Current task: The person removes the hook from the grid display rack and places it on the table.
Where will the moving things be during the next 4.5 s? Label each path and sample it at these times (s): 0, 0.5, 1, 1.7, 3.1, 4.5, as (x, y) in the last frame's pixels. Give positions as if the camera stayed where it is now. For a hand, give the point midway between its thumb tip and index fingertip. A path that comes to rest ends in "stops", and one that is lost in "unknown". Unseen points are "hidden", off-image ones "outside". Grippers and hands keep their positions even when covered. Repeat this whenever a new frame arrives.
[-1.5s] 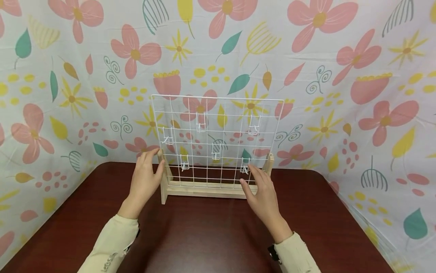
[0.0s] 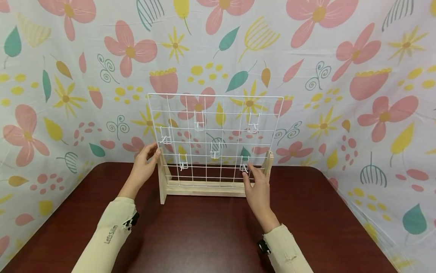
white wire hook: (244, 165) (244, 165) (245, 165) (245, 163) (248, 160) (250, 176)
right hand: (253, 168) (253, 169) (252, 168) (252, 165) (256, 166) (258, 186)

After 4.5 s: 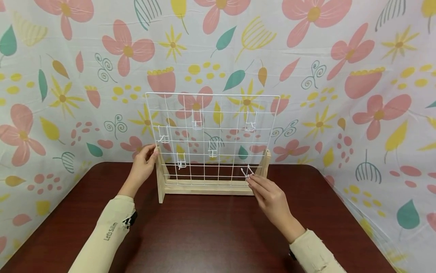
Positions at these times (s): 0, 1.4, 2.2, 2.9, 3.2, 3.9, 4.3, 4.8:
white wire hook: (247, 174) (247, 193) (247, 200) (247, 202) stops
right hand: (255, 183) (257, 203) (257, 210) (258, 212) (257, 213) (254, 217) stops

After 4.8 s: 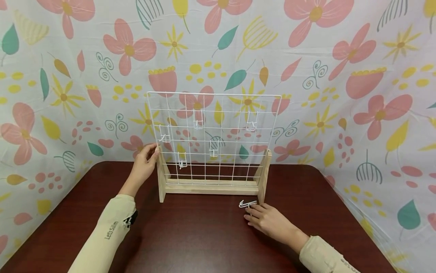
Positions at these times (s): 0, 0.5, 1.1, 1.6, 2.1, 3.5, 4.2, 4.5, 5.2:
right hand: (253, 220) (251, 215) (253, 203) (255, 187) (260, 172) (263, 142) (262, 128) (261, 126) (260, 125)

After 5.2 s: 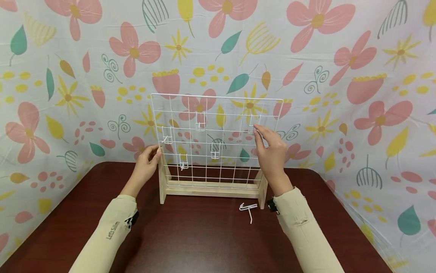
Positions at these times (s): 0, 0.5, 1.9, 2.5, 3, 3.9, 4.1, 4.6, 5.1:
white wire hook: (255, 123) (255, 120) (253, 125) (252, 134) (250, 143) (244, 159) (243, 163) (240, 172) (236, 179)
right hand: (262, 128) (261, 126) (260, 134) (259, 145) (257, 154) (252, 170) (251, 173) (247, 181) (245, 189)

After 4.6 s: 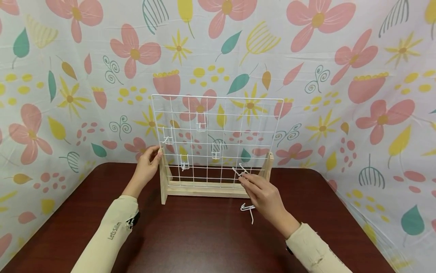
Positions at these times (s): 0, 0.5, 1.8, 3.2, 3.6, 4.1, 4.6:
white wire hook: (240, 172) (236, 179) (230, 192) (227, 203) stops
right hand: (248, 181) (246, 189) (240, 200) (236, 211) (233, 214) (232, 218) (232, 222)

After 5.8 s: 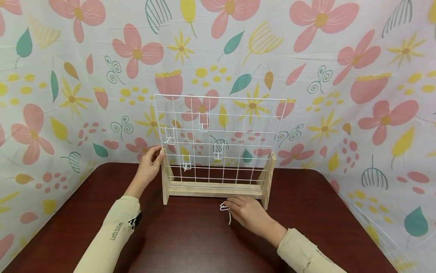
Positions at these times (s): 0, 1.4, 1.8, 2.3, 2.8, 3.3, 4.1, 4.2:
right hand: (233, 207) (228, 165) (226, 160) (225, 158) (223, 157) stops

